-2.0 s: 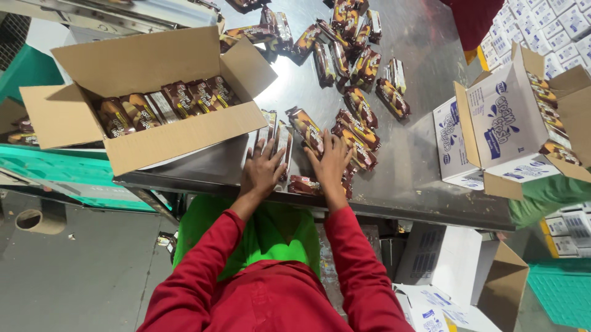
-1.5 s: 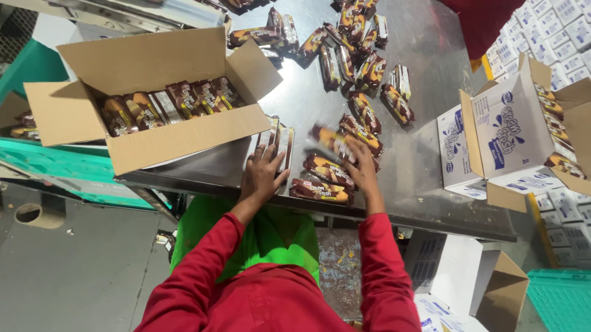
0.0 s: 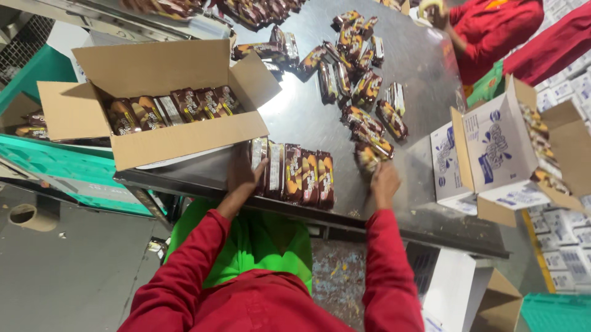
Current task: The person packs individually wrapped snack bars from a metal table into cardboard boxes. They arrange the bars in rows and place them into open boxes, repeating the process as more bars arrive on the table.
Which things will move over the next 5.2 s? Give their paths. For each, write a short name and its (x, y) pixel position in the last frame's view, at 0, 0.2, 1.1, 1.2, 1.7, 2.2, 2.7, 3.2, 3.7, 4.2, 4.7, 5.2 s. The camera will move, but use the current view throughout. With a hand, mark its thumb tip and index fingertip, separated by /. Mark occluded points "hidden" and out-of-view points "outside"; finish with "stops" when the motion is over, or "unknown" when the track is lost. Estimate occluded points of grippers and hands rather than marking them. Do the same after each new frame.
row of brown wrapped snack bars: (293, 173) (298, 175) (316, 158) (303, 135) (160, 83) (164, 97) (169, 92) (163, 96) stops
open brown cardboard box: (171, 108) (171, 108) (171, 108) (171, 108) (171, 108) (171, 108) (164, 97) stops
left hand: (267, 162)/(248, 146) (268, 166)/(248, 148) (266, 172)/(221, 154) (243, 157)/(183, 138) (118, 88)/(66, 74) (164, 114)/(131, 73) (152, 103)/(131, 65) (305, 158)/(303, 135) (302, 162)/(297, 139) (299, 160)/(294, 133) (295, 140)/(287, 119) (289, 150)/(286, 127)
right hand: (374, 164)/(377, 166) (346, 174)/(348, 172) (343, 167)/(390, 155) (329, 144)/(382, 132) (204, 81)/(225, 58) (186, 85)/(183, 67) (207, 81)/(205, 62) (378, 111)/(399, 100) (379, 83)/(395, 86) (341, 102)/(359, 92) (288, 133)/(293, 115) (323, 190)/(330, 162)

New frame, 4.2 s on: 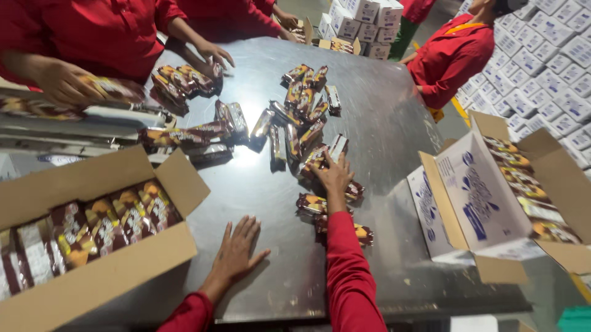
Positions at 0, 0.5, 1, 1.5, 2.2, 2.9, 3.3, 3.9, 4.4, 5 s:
row of brown wrapped snack bars: hidden (272, 238) (266, 246) (271, 242) (247, 217) (262, 269) (245, 275) (221, 279) (233, 278) (240, 280)
single brown wrapped snack bar: hidden hidden hidden hidden hidden hidden hidden hidden (339, 202) (333, 241)
left hand: (268, 251)/(258, 221) (256, 233)/(244, 211) (253, 247)/(243, 223) (253, 252)/(245, 230) (256, 261)/(229, 225) (256, 276)/(234, 249) (225, 286)/(207, 265) (205, 280)/(194, 266) (202, 282)/(190, 268) (206, 285)/(196, 271)
right hand: (307, 167)/(324, 150) (250, 223)/(252, 202) (301, 284)/(303, 247) (297, 237)/(318, 223) (241, 198)/(268, 174) (268, 283)/(292, 256) (275, 257)/(283, 245) (226, 167)/(228, 146) (319, 212)/(345, 196) (315, 236)/(335, 219)

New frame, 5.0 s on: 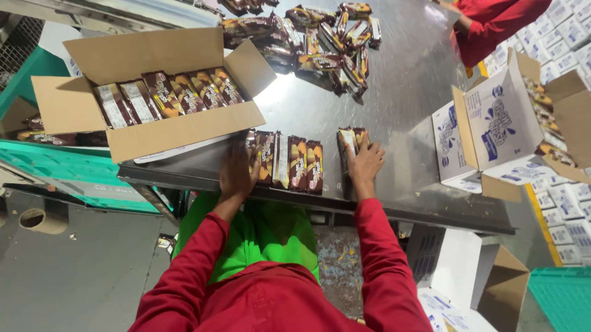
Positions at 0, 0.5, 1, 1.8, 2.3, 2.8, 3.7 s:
row of brown wrapped snack bars: (286, 162) (297, 168) (295, 167) (299, 163) (153, 47) (173, 92) (176, 86)
single brown wrapped snack bar: (361, 152) (345, 173) (343, 174) (367, 170) stops
left hand: (258, 161)/(251, 148) (264, 163)/(256, 148) (260, 150)/(237, 138) (261, 172)/(235, 148) (108, 77)/(47, 58) (148, 84)/(131, 62) (162, 90)/(149, 68)
right hand: (346, 146)/(365, 135) (329, 172)/(348, 161) (339, 166)/(347, 164) (327, 173)/(357, 159) (226, 49)/(252, 18) (194, 48)/(192, 39) (269, 105)/(278, 83)

